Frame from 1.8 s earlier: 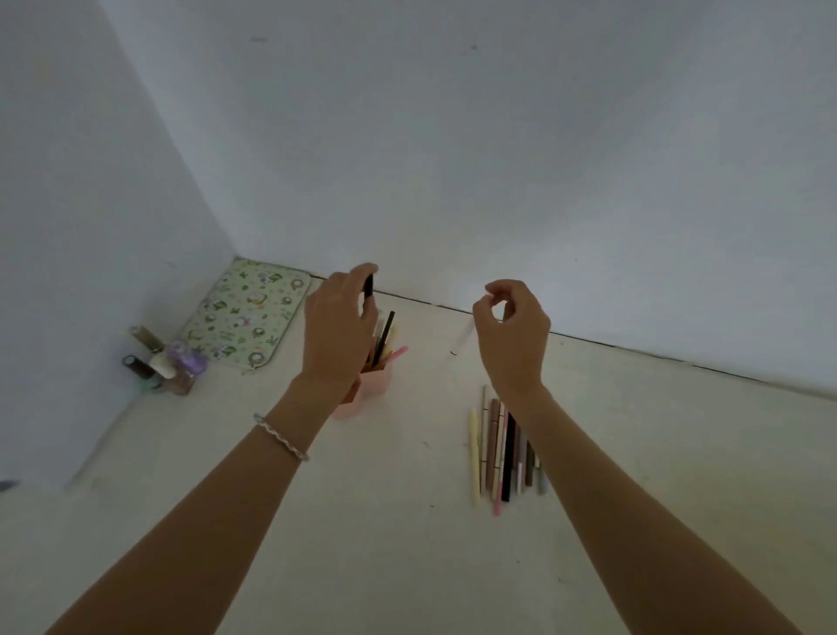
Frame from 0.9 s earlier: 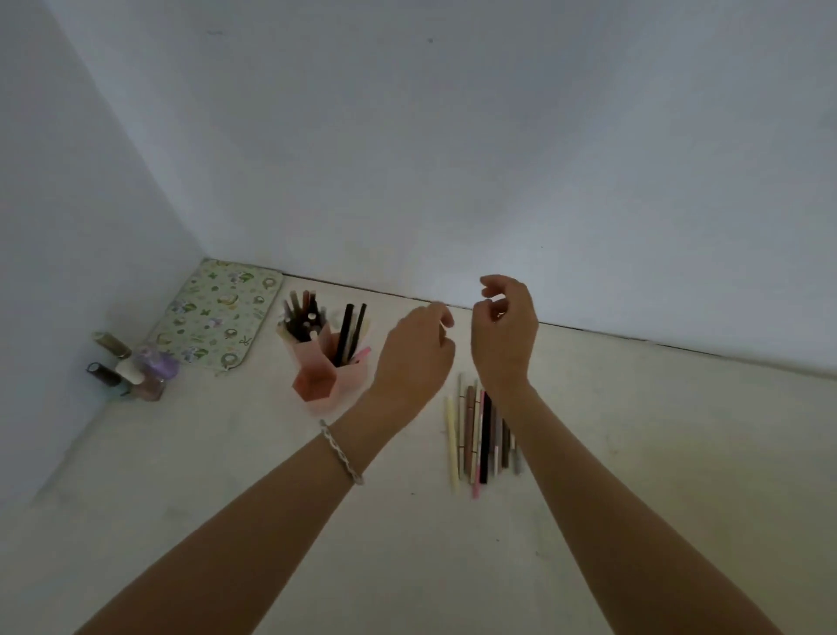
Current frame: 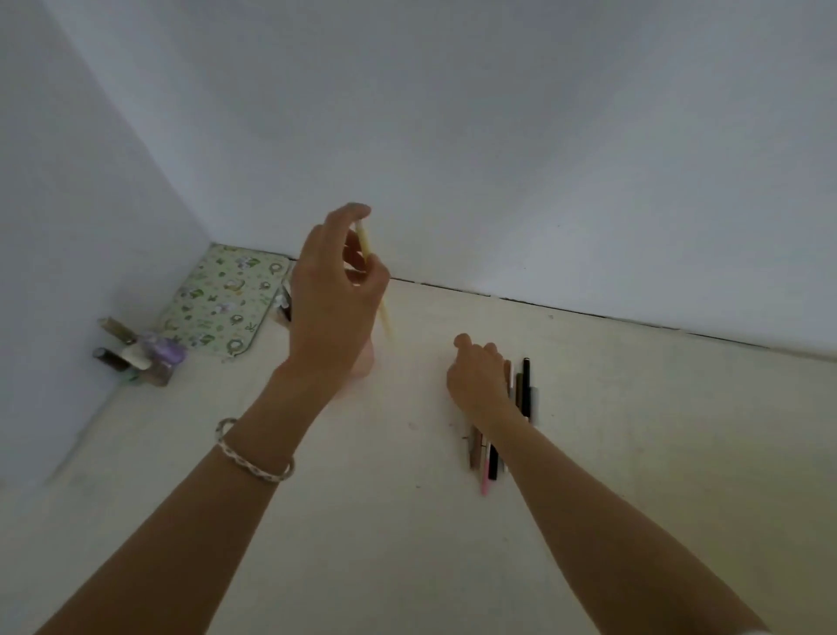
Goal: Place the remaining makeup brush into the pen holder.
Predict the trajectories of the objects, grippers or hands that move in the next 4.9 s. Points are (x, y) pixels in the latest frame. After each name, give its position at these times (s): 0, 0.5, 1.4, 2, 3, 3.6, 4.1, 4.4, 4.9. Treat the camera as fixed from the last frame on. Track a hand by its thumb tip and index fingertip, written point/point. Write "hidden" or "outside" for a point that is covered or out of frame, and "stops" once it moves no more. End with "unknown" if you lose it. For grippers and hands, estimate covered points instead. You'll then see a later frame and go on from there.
pale yellow makeup pencil: (375, 279) (356, 302) (335, 328) (335, 328) hidden hidden hidden hidden hidden
beige banded makeup pencil: (453, 370) (424, 293) hidden hidden hidden hidden hidden hidden hidden
brown makeup pencil: (475, 443) (475, 443) (475, 443) (471, 388) hidden hidden hidden hidden hidden
cream printed makeup pencil: (484, 452) (484, 452) (484, 452) (484, 452) (345, 280) hidden hidden hidden hidden
thin pink makeup brush: (485, 469) (485, 469) (485, 469) (485, 469) (485, 469) (485, 469) (485, 469) (489, 416) (432, 302)
left hand: (373, 257)/(366, 209) (333, 313)/(336, 296) (469, 372)/(464, 368) (470, 369)/(466, 365) (325, 290)/(318, 276) (418, 320)/(426, 309) (493, 399)/(479, 387) (489, 381)/(484, 373) (422, 275)/(419, 238)
right hand: (465, 362)/(460, 346) (461, 253)/(463, 239) (501, 307)/(492, 290) (511, 348)/(506, 338) (428, 226)/(422, 215) (452, 294)/(446, 270) (559, 328)/(549, 316) (560, 350)/(554, 342) (533, 371)/(533, 363)

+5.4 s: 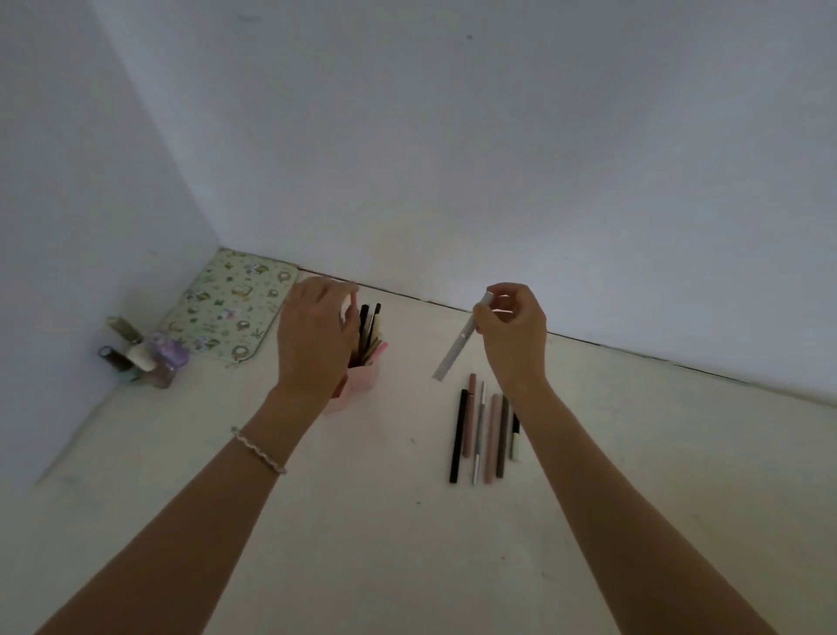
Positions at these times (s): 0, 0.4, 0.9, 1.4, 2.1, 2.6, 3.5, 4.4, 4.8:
thin pink makeup brush: (403, 321) (371, 319) stops
silver makeup pen: (462, 338) (370, 315) (349, 355) stops
long black makeup pencil: (459, 436) (459, 436) (459, 436) (456, 438) (351, 277) (359, 332) hidden hidden hidden
black and cream makeup pen: (515, 428) (515, 428) (515, 428) (515, 428) (522, 351) (409, 286) hidden hidden hidden
rose-brown makeup pencil: (469, 415) (469, 415) (469, 415) (469, 415) (469, 415) (469, 415) (472, 384) (344, 265) hidden
dark brown makeup pencil: (502, 436) (502, 436) (502, 436) (502, 436) (502, 436) (502, 436) (502, 436) (521, 359) (433, 299)
left hand: (349, 304)/(353, 292) (286, 287)/(293, 260) (429, 323)/(442, 306) (465, 418)/(457, 392) (342, 257)/(327, 214) (334, 280)/(335, 279) (463, 401)/(460, 383) (344, 254)/(324, 209) (358, 310)/(345, 321)
right hand: (483, 307)/(487, 294) (380, 296)/(382, 278) (469, 320)/(462, 298) (567, 373)/(560, 351) (535, 324)/(538, 306) (436, 266)/(442, 237) (552, 375)/(542, 348) (533, 332)/(539, 319) (462, 275)/(470, 255)

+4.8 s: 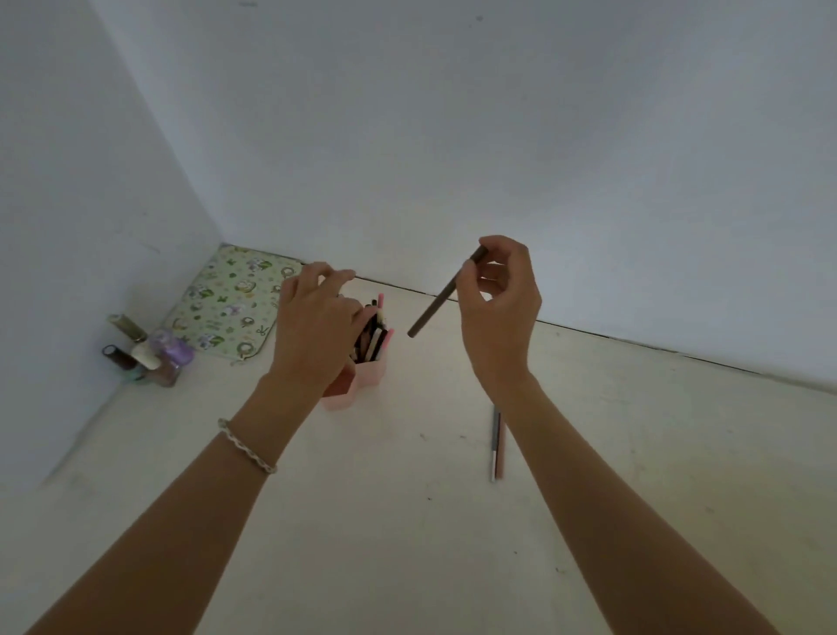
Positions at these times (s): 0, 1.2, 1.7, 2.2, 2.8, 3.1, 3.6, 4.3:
pink hexagonal pen holder: (353, 374) (353, 374) (353, 374) (353, 374) (353, 374) (353, 374) (353, 374) (328, 314)
thin silver-gray makeup brush: (494, 440) (494, 440) (513, 406) (433, 285) hidden hidden hidden hidden
tan makeup pencil: (501, 443) (501, 443) (501, 443) (501, 386) (423, 297) (357, 317) hidden hidden
left hand: (366, 304)/(352, 315) (499, 396)/(489, 390) (505, 390)/(492, 374) (417, 268)/(405, 209) (358, 294)/(356, 293) (289, 255)/(298, 237) (287, 268)/(291, 241) (328, 278)/(313, 237)
right hand: (473, 267)/(482, 247) (549, 354)/(539, 324) (566, 375)/(555, 350) (503, 361)/(499, 343) (455, 274)/(465, 252) (378, 296)/(374, 276) (374, 325)/(382, 288) (337, 313)/(358, 274)

